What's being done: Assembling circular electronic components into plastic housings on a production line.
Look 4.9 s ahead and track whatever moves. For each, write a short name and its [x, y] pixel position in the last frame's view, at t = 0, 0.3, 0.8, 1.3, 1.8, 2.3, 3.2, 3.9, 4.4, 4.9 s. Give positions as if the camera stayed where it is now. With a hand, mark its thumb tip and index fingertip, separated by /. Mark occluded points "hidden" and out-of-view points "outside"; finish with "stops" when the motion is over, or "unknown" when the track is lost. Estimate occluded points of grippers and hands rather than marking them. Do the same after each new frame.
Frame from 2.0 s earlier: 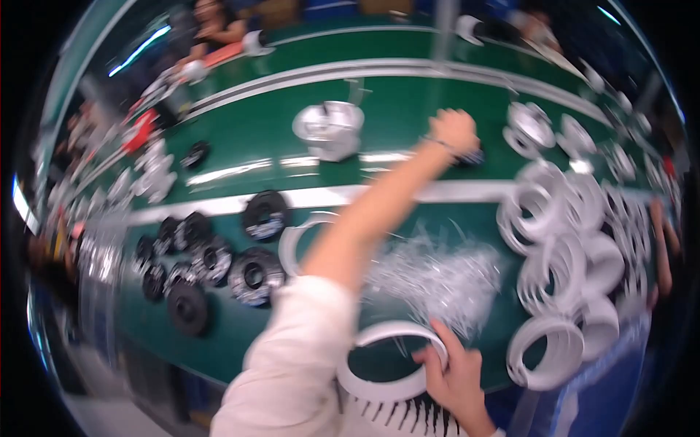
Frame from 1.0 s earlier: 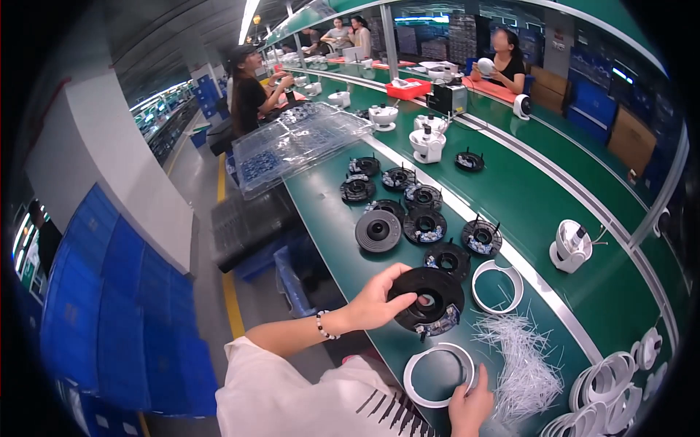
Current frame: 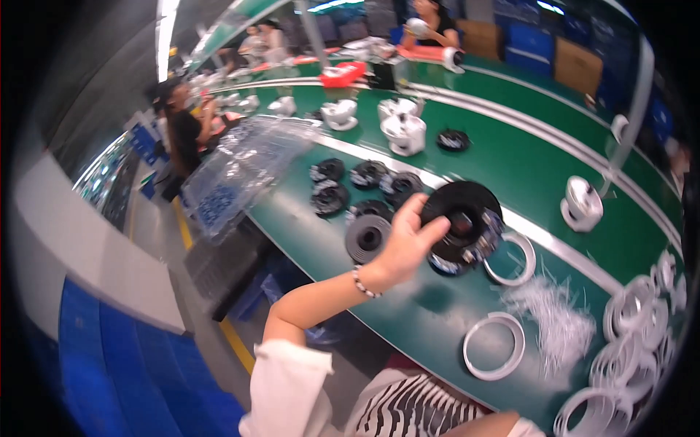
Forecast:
black disc with circuit board: [460, 223] [468, 224] [516, 241] [532, 268] [533, 272] [549, 268] [535, 270] [559, 265] [586, 235] [607, 216]
white plastic housing ring: [493, 345] [493, 345] [489, 347] [527, 287] [523, 287] [532, 285] [526, 283] [550, 273] [586, 236] [607, 217]
left hand: [447, 221]/[446, 197] [423, 218]/[435, 205] [470, 251]/[477, 235] [496, 301]/[504, 279] [484, 262]/[509, 276] [491, 259]/[519, 268] [485, 252]/[523, 276] [509, 272]/[530, 276] [563, 212]/[573, 227] [578, 200]/[570, 197]
right hand: outside [482, 367]/[498, 327] [474, 379]/[486, 317] [493, 323]/[552, 272] [486, 328]/[548, 272] [493, 333]/[554, 270] [492, 336]/[543, 270] [496, 321]/[558, 268] [558, 341]/[607, 321] [567, 391]/[574, 400]

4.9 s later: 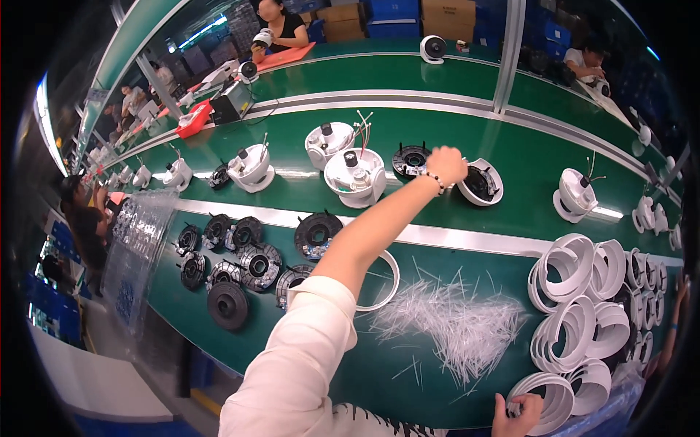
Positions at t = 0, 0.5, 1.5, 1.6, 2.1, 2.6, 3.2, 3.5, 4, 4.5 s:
black disc with circuit board: [413, 163] [433, 181] [340, 297] [334, 303] [342, 298] [364, 316] [352, 311] [328, 282] [322, 284] [305, 276]
white plastic housing ring: [540, 403] [542, 391] [375, 372] [364, 375] [395, 346] [380, 331] [359, 331] [355, 382] [335, 377] [339, 370]
left hand: [462, 164]/[452, 163] [431, 167]/[426, 147] [316, 279]/[338, 261] [308, 288]/[329, 268] [316, 297]/[332, 268] [337, 297]/[358, 287] [329, 302]/[346, 281] [304, 275]/[318, 259] [300, 279]/[312, 262] [297, 274]/[304, 253]
right hand: [505, 393]/[517, 402] [524, 391]/[530, 392] [355, 409]/[360, 401] [347, 410]/[343, 381] [375, 388]/[438, 314] [370, 375]/[431, 294] [353, 371]/[403, 296] [373, 418]/[346, 373] [344, 416]/[345, 411] [341, 404]/[341, 343]

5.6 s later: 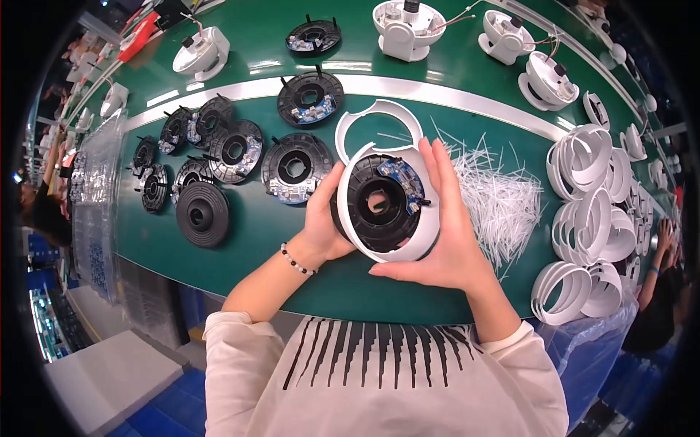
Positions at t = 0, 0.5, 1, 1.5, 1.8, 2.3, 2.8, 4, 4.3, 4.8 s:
black disc with circuit board: [378, 202] [372, 207] [376, 207] outside [309, 15] [375, 9] stops
white plastic housing ring: [388, 203] [375, 211] [373, 212] outside [315, 15] [384, 8] stops
black disc with circuit board: [313, 38] [313, 38] [313, 38] [313, 38] [313, 38] [405, 35] [376, 84] [329, 149] [337, 152] [352, 227]
white plastic housing ring: [561, 293] [561, 293] [561, 293] [561, 293] [562, 289] [599, 320] [365, 276] [374, 277] [415, 246] [359, 230]
left hand: [332, 161]/[384, 159] [319, 153]/[385, 161] [329, 172]/[385, 168] outside [269, 16]/[273, 19] [397, 37]/[388, 10] [364, 71]/[366, 59] [313, 155]/[306, 130] [328, 172]/[313, 139] [318, 159]/[384, 162]
right hand: [380, 264]/[441, 141] [383, 265]/[399, 156] [372, 262]/[406, 165] [556, 285]/[566, 290] [540, 279]/[548, 285] [563, 328]/[567, 329] [386, 324]/[388, 320] [371, 321]/[382, 235] [399, 307]/[463, 195] [367, 285]/[413, 150]

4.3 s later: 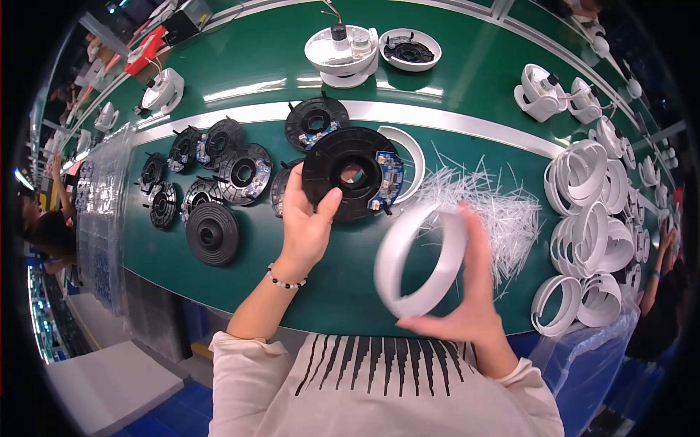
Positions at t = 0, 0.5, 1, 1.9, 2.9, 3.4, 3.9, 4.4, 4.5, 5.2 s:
black disc with circuit board: [352, 174] [363, 243] [374, 229] [337, 58] [398, 62] stops
white plastic housing ring: [422, 262] [370, 247] [375, 234] [339, 58] [398, 62] stops
black disc with circuit board: [317, 122] [317, 122] [317, 122] [317, 122] [393, 123] [396, 154] [398, 169] [381, 99] [348, 76] [359, 61]
white plastic housing ring: [388, 164] [388, 164] [388, 164] [388, 164] [418, 126] [403, 151] [397, 170] [385, 92] [348, 74] [359, 60]
left hand: [342, 192]/[328, 160] [333, 179]/[394, 184] [315, 175]/[388, 182] [307, 46]/[321, 48] [389, 140]/[370, 96] [350, 118]/[392, 115] [327, 117]/[402, 122] [316, 80]/[346, 76] [294, 61]/[314, 59] [278, 99]/[278, 80]
right hand: [406, 320]/[468, 214] [377, 299]/[423, 173] [376, 284]/[414, 179] [415, 241]/[439, 190] [387, 165]/[460, 112] [381, 206]/[445, 106] [394, 223]/[419, 108] [411, 243]/[474, 166] [493, 274]/[534, 234] [568, 295]/[575, 279]

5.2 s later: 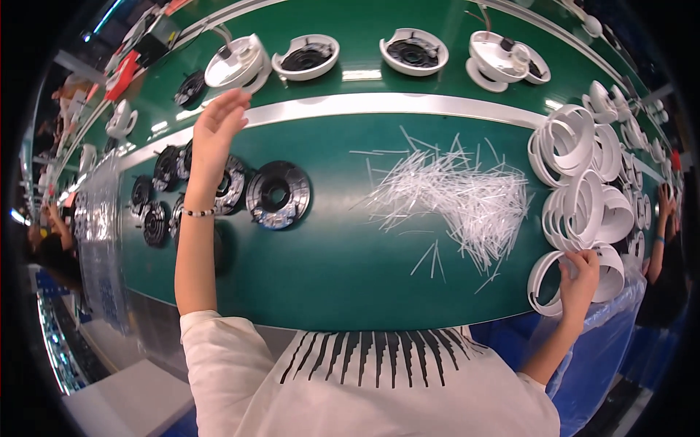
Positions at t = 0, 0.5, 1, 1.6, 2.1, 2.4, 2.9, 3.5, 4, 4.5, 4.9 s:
black disc with circuit board: [278, 194] [277, 191] [328, 188] [308, 172] [341, 214] [338, 218] [339, 228] [337, 243] [325, 193] [229, 75] [238, 72]
white plastic housing ring: [555, 283] [555, 280] [383, 268] [346, 277] [352, 212] [346, 220] [356, 212] [338, 242] [327, 188] [231, 74] [275, 63]
left hand: [242, 110]/[241, 92] [272, 179]/[275, 157] [305, 186]/[305, 169] [291, 183]/[289, 165] [295, 194]/[346, 180] [298, 186]/[347, 181] [305, 191]/[362, 182] [280, 188]/[350, 194] [277, 157]/[326, 146] [200, 80]/[215, 78] [262, 33]/[258, 18]
right hand: [566, 270]/[572, 253] [574, 268]/[577, 256] [427, 257]/[426, 235] [351, 317]/[335, 244] [338, 259]/[388, 155] [339, 274]/[377, 163] [346, 272]/[380, 160] [351, 295]/[334, 192] [347, 268]/[390, 178] [505, 287]/[523, 290] [525, 283]/[532, 294]

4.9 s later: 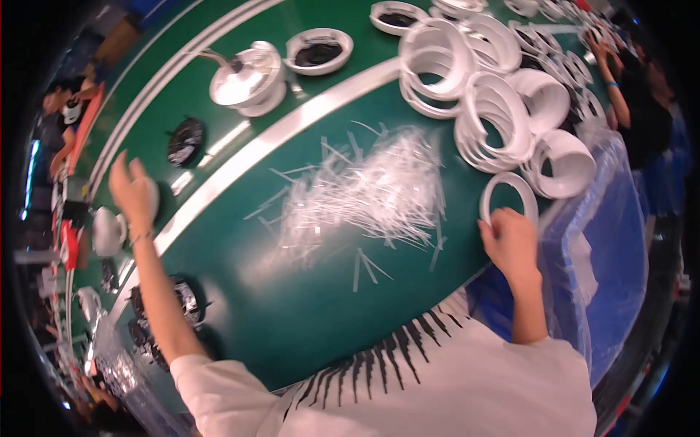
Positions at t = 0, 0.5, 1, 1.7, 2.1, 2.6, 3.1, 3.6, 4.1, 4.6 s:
black disc with circuit board: [186, 142] [213, 137] [222, 222] [205, 247] [257, 236] [262, 269] [258, 286] [287, 214] [308, 66] [270, 75]
white plastic housing ring: [509, 204] [297, 297] [306, 332] [296, 320] [238, 254] [236, 288] [235, 305] [282, 216] [306, 65] [270, 75]
white plastic housing ring: hidden [491, 118] [491, 118] [491, 118] [491, 118] [491, 118] [491, 118] [491, 118] [492, 110] [550, 97]
left hand: [135, 165]/[126, 155] [189, 138]/[174, 136] [192, 252]/[190, 239] [189, 286]/[175, 274] [254, 280]/[230, 248] [214, 270]/[236, 243] [198, 277]/[238, 246] [234, 193]/[270, 172] [283, 65]/[284, 68] [153, 263]/[145, 246]
right hand: [482, 226]/[496, 232] [363, 346]/[366, 329] [317, 311]/[314, 305] [335, 340]/[279, 284] [266, 296]/[257, 190] [282, 312]/[221, 226] [293, 310]/[210, 253] [316, 268]/[309, 162] [480, 140]/[490, 129] [530, 138]/[536, 130]

